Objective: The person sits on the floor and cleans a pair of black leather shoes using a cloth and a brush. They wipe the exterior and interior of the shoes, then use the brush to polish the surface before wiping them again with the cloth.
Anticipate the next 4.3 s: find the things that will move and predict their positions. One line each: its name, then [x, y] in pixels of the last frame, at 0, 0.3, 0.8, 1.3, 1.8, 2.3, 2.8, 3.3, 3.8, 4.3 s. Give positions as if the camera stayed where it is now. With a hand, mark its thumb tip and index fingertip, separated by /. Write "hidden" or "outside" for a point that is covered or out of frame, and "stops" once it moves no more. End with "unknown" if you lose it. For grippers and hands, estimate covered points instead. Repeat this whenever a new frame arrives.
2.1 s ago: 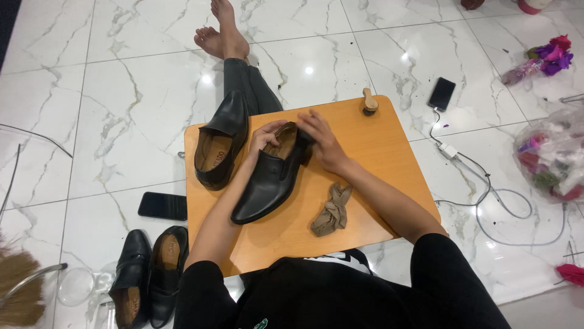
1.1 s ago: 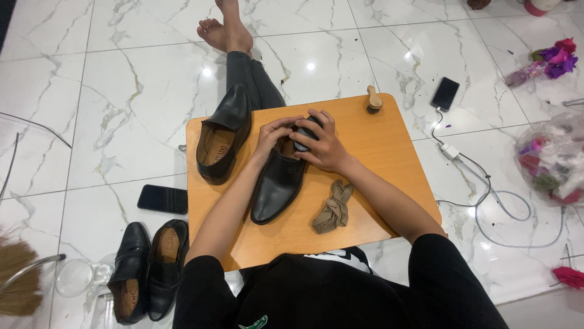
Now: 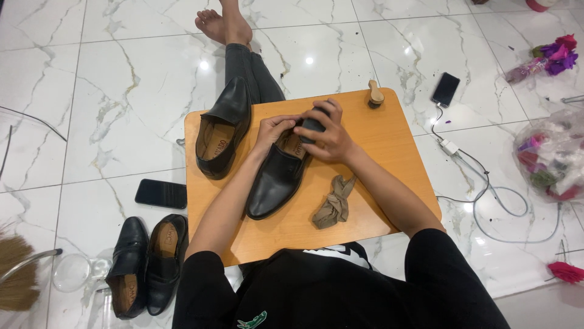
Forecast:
black leather loafer: [278, 172] [280, 171] [287, 166] [289, 145] [297, 149] [299, 153] [297, 160] [298, 151] [303, 151] [301, 161]
black oval shoe polishing brush: [313, 125] [311, 119] [301, 112] [315, 119] [312, 128] [313, 136] [331, 160] [316, 124] hidden hidden
left hand: [291, 122]/[295, 117] [284, 114]/[295, 115] [303, 180]/[279, 144] [284, 161]/[294, 129] [305, 150]/[293, 119] [307, 145]/[295, 132] [302, 150]/[299, 139] [276, 109]/[277, 116] [277, 112]/[268, 95] [272, 110]/[270, 99]
right hand: [300, 144]/[293, 131] [297, 132]/[292, 117] [291, 127]/[285, 107] [311, 134]/[303, 123] [313, 141]/[299, 126] [323, 136]/[308, 127] [335, 165]/[315, 151] [320, 135]/[310, 117] [263, 101]/[256, 103] [293, 126]/[284, 119]

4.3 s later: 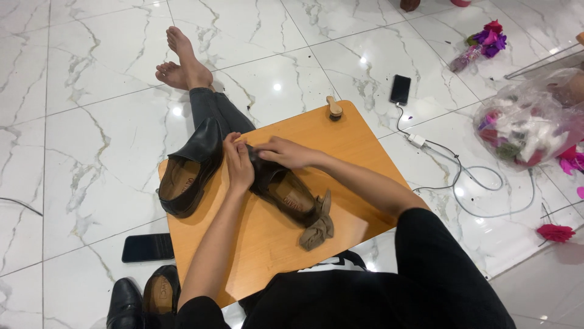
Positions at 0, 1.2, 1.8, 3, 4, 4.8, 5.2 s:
black leather loafer: [277, 185] [282, 201] [275, 191] [268, 189] [270, 179] [268, 186] [267, 186]
black oval shoe polishing brush: hidden hidden hidden [289, 159] [319, 147] stops
brown cloth: [318, 225] [318, 225] [318, 225] [318, 225] [318, 225] [278, 158] [269, 163]
left hand: [240, 143]/[237, 134] [221, 146]/[226, 132] [273, 189]/[252, 138] [272, 182]/[266, 168] [251, 178]/[254, 169] [253, 179]/[259, 167] [253, 179]/[258, 168]
right hand: [262, 154]/[254, 149] [265, 198]/[256, 191] [266, 153]/[260, 143] [285, 170]/[283, 166] [294, 223]/[284, 201] [277, 160]/[271, 154] [279, 154]/[271, 149]

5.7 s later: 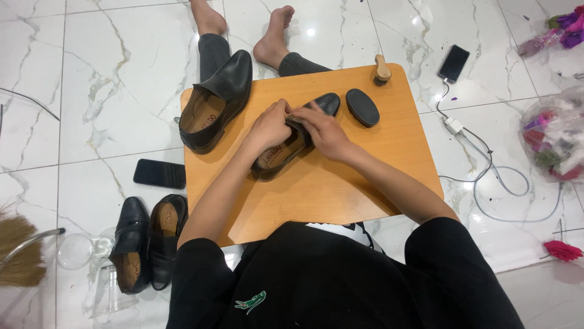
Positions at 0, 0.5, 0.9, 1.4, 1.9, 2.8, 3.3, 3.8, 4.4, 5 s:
black leather loafer: [295, 138] [295, 138] [296, 135] [295, 137] [296, 136] [282, 122] [285, 107] [284, 105] [282, 116] [313, 140]
brown cloth: [296, 119] hidden hidden hidden [302, 128] hidden hidden [270, 145] [285, 97] [322, 123]
left hand: [279, 130]/[286, 116] [279, 131]/[286, 115] [280, 130]/[286, 114] [280, 129]/[286, 113] [282, 120]/[289, 116] [265, 116]/[284, 109] [263, 114]/[269, 112] [269, 111]/[270, 109] [268, 110]/[267, 113] [298, 144]/[301, 114]
right hand: [304, 121]/[292, 114] [315, 104]/[306, 102] [324, 127]/[312, 125] [303, 111]/[289, 111] [309, 139]/[297, 125] [311, 109]/[304, 89] [274, 168]/[251, 162] [273, 169]/[246, 161] [296, 97]/[281, 91] [321, 108]/[310, 101]

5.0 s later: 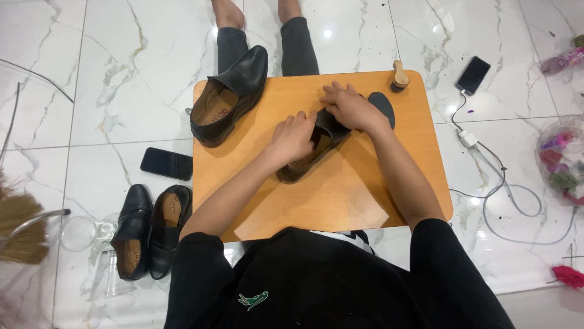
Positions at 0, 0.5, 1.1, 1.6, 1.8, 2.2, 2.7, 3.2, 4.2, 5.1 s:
black leather loafer: [321, 140] [318, 130] [312, 125] [317, 133] [319, 131] [315, 131] [317, 134] [317, 126] [298, 147] [297, 144]
brown cloth: [332, 123] [359, 143] [332, 127] [308, 113] [305, 87] [295, 81] [294, 100] [300, 116] [310, 146] [309, 195]
left hand: [307, 143]/[311, 114] [299, 111]/[303, 110] [297, 103]/[299, 102] [303, 108]/[312, 106] [302, 111]/[302, 112] [302, 109]/[304, 105] [300, 110]/[307, 104] [300, 109]/[303, 88] [299, 111]/[287, 109] [304, 112]/[289, 103]
right hand: [331, 108]/[321, 101] [354, 114]/[338, 99] [312, 142]/[295, 136] [315, 106]/[295, 108] [322, 83]/[300, 80] [305, 74]/[293, 78] [300, 100]/[290, 99] [318, 153]/[313, 151] [317, 148]/[310, 138] [320, 190]/[308, 201]

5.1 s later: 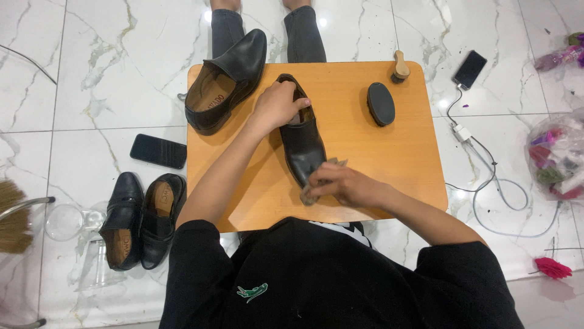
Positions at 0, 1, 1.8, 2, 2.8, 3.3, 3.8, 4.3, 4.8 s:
black leather loafer: [300, 136] [302, 136] [304, 140] [304, 138] [303, 135] [305, 130] [304, 112] [324, 112] [317, 104]
brown cloth: [312, 190] [306, 181] [289, 126] [300, 121] [298, 173] [316, 179] [327, 153] [340, 127] [325, 94]
left hand: [310, 103]/[293, 93] [304, 103]/[295, 96] [310, 84]/[298, 117] [311, 85]/[297, 117] [316, 87]/[301, 117] [322, 98]/[299, 100] [312, 88]/[300, 110] [294, 124]/[286, 123] [312, 111]/[318, 124]
right hand: [323, 185]/[311, 196] [317, 175]/[305, 178] [301, 122]/[290, 121] [312, 117]/[303, 119] [311, 165]/[302, 177] [332, 178]/[316, 182] [297, 144]/[286, 137] [326, 136]/[323, 140] [327, 103]/[326, 93]

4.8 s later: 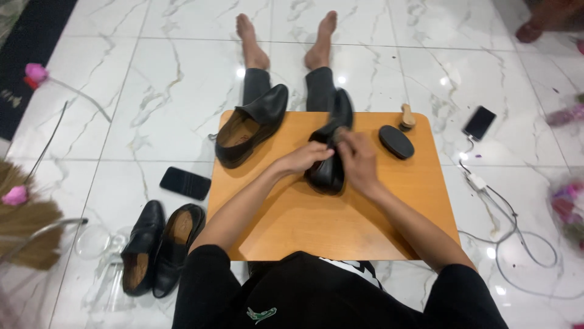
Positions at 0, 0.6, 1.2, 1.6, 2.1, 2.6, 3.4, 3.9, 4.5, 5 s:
black leather loafer: [332, 144] [331, 143] [327, 144] [335, 154] [333, 161] [334, 158] [334, 161] [339, 168] [344, 175] [342, 168]
brown cloth: [339, 136] [317, 173] [320, 132] [335, 117] hidden hidden [331, 125] [323, 146] hidden hidden
left hand: [327, 151]/[333, 162] [315, 131]/[333, 150] [324, 142]/[327, 155] [340, 185]/[329, 189] [338, 191]/[330, 195] [341, 190]/[335, 191] [339, 194]/[332, 200] [335, 194]/[330, 201] [334, 203]/[332, 196] [337, 191]/[336, 192]
right hand: [340, 143]/[339, 135] [325, 178]/[322, 175] [326, 131]/[319, 127] [339, 117]/[336, 114] [333, 127]/[328, 129] [326, 162]/[309, 163] [337, 124]/[333, 124] [324, 147]/[319, 152] [300, 165]/[292, 183] [272, 206]/[293, 210]

